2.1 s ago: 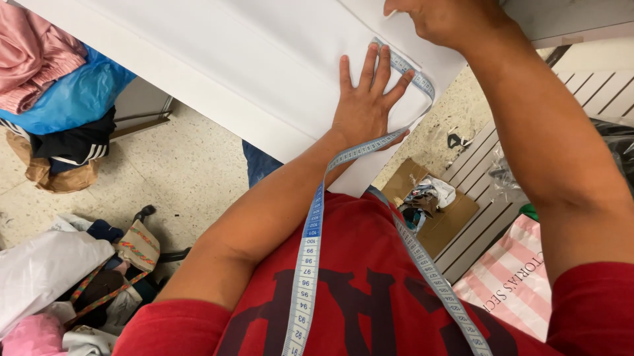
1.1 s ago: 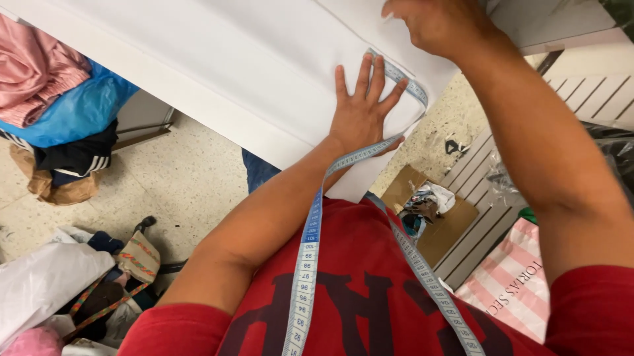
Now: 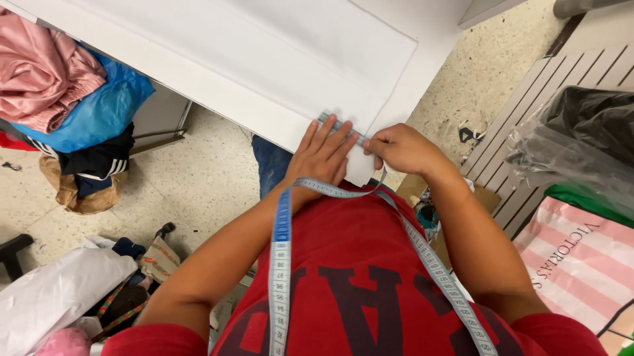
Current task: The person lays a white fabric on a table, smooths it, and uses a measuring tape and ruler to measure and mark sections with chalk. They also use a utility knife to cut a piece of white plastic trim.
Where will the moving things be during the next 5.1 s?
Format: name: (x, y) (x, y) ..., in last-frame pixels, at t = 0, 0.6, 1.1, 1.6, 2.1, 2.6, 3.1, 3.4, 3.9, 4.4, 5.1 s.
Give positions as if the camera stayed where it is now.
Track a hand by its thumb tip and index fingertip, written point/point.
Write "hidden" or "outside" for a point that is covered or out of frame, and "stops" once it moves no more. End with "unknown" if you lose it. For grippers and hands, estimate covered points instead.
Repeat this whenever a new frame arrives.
blue-grey measuring tape: (322, 188) (314, 183) (316, 192) (315, 190) (320, 191) (316, 194) (315, 193) (316, 193) (312, 197) (309, 195) (314, 191)
left hand: (347, 156)/(358, 135) (350, 135)/(349, 132) (346, 142)/(352, 132) (346, 138)/(347, 134) (349, 142)/(351, 138) (347, 143)/(351, 137) (346, 151)/(358, 137) (343, 151)/(356, 135) (343, 157)/(356, 131) (352, 176)/(357, 135) (332, 164)/(358, 136)
right hand: (366, 143)/(369, 162) (379, 137)/(373, 146) (367, 141)/(368, 156) (370, 139)/(370, 151) (372, 139)/(371, 151) (367, 146)/(368, 158) (370, 150)/(370, 157) (371, 150)/(370, 157) (386, 128)/(386, 144) (328, 104)/(310, 108) (327, 104)/(316, 112)

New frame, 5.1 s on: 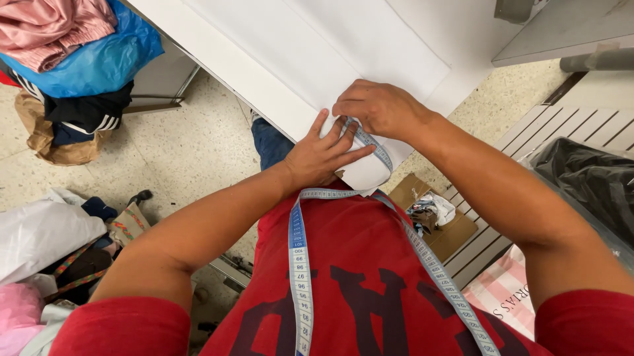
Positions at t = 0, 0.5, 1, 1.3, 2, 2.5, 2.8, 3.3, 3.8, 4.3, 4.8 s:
blue-grey measuring tape: (322, 194) (321, 193) (321, 193) (320, 192) (318, 193) (308, 190) (231, 162) (108, 128) stops
white triangular tailor's chalk: hidden hidden hidden hidden (429, 56) (439, 108) (443, 135) hidden hidden hidden hidden
long silvery-white ruler strip: hidden hidden hidden hidden hidden hidden hidden outside outside (350, 82) (353, 80)
left hand: (338, 168)/(373, 147) (338, 166)/(374, 148) (341, 166)/(376, 148) (338, 166)/(376, 149) (342, 167)/(376, 148) (333, 176)/(348, 171) (227, 177)/(237, 176) (150, 109)/(157, 85) outside (351, 94)/(375, 57) (359, 85)/(383, 47)
right hand: (351, 110)/(338, 115) (361, 106)/(345, 110) (368, 95)/(350, 101) (363, 103)/(345, 107) (423, 61)/(437, 36) (399, 178)/(408, 186) (426, 133)/(424, 123) outside (310, 76)/(313, 81) (283, 138)/(330, 123) (281, 139)/(329, 118)

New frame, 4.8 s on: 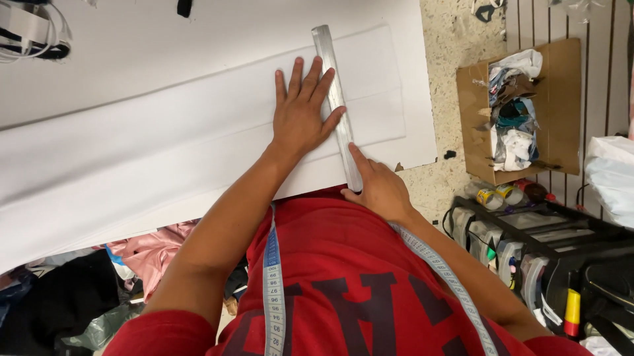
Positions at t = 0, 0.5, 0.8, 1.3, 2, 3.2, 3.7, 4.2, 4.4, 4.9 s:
white triangular tailor's chalk: hidden hidden hidden (373, 154) (348, 76) (357, 66) (349, 65) (348, 59) (353, 67) (347, 51)
left hand: (345, 108)/(331, 69) (342, 121)/(331, 68) (348, 138)/(330, 68) stops
right hand: (341, 191)/(352, 144) (341, 191)/(350, 152) (344, 196)/(348, 153) (381, 159)/(372, 136) (350, 80)/(353, 63) (355, 73)/(362, 49) (349, 70)/(352, 56) (345, 60)/(345, 47) (349, 69)/(351, 56) (347, 57)/(356, 25)

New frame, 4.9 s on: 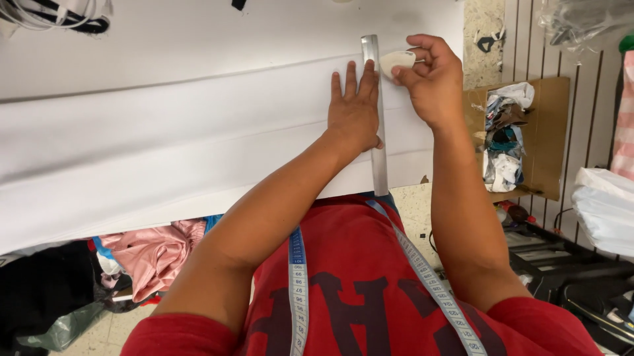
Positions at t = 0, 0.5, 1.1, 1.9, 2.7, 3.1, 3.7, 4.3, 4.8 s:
white triangular tailor's chalk: (396, 64) (410, 75) (392, 57) (387, 57) (406, 101) (388, 54) (392, 163) (398, 175) (408, 166)
left hand: (380, 147)/(376, 74) (381, 148)/(375, 75) (380, 148)/(377, 74) (376, 148)/(377, 74) (379, 148)/(373, 75) (377, 148)/(375, 74) (378, 147)/(373, 73) (364, 151)/(359, 86) (375, 143)/(371, 141)
right hand: (395, 70)/(409, 41) (408, 88)/(411, 75) (392, 61)/(397, 40) (385, 58)/(389, 51) (405, 107)/(415, 92) (388, 58)/(392, 40) (396, 168)/(394, 156) (399, 166)/(405, 171) (410, 174)/(410, 156)

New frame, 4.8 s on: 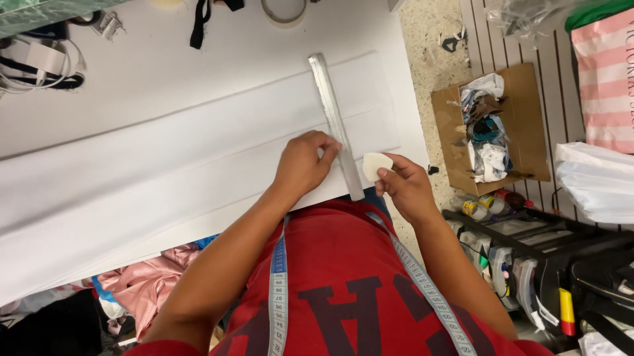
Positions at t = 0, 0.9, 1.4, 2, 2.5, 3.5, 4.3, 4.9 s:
white triangular tailor's chalk: (376, 165) (322, 193) (316, 146) (231, 193) (218, 193) (210, 201) (506, 122) (633, 121)
blue utility knife: hidden hidden hidden hidden hidden (284, 66) (512, 143) (631, 134)
left hand: (339, 147)/(336, 147) (315, 184)/(318, 182) (277, 178)/(287, 178) (234, 191)/(238, 179) (221, 193)/(224, 173) (219, 192)/(224, 179) (504, 128)/(510, 110) (624, 119)/(626, 111)
right hand: (379, 172)/(377, 155) (334, 195)/(326, 185) (326, 153)/(319, 144) (279, 183)/(272, 168) (197, 9)/(191, 17) (323, 18)/(324, 28) (503, 145)/(498, 132) outside/(620, 130)

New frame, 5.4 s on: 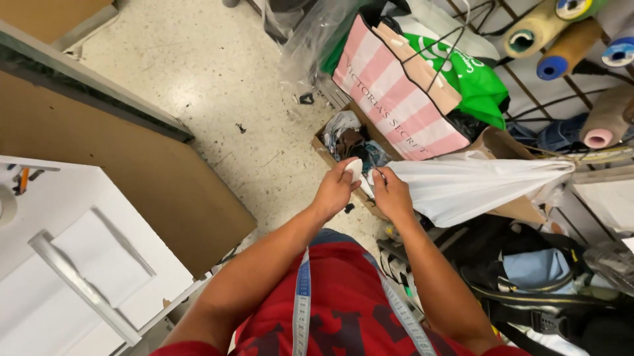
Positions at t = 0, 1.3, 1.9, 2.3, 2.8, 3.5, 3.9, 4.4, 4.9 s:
white triangular tailor's chalk: (354, 169) outside outside stops
long silvery-white ruler strip: (84, 290) (84, 290) (58, 286) (166, 269) (267, 203) (315, 196) (311, 193) (314, 192) (308, 194)
blue utility knife: (381, 178) (219, 270) (181, 297) (243, 241) (321, 224) (381, 200) (344, 238) (367, 222) (356, 220)
left hand: (349, 170)/(356, 158) (14, 235)/outside (56, 273)/(69, 267) (171, 232)/(185, 224) (282, 166)/(294, 164) (334, 162)/(342, 157) (325, 159)/(334, 155) (328, 157)/(336, 152) (323, 157)/(331, 150)
right hand: (375, 172)/(371, 173) (197, 254)/(199, 254) (164, 277)/(162, 271) (222, 203)/(216, 191) (302, 197)/(295, 186) (369, 164)/(366, 153) (330, 208)/(324, 196) (357, 178)/(351, 167) (345, 180)/(340, 168)

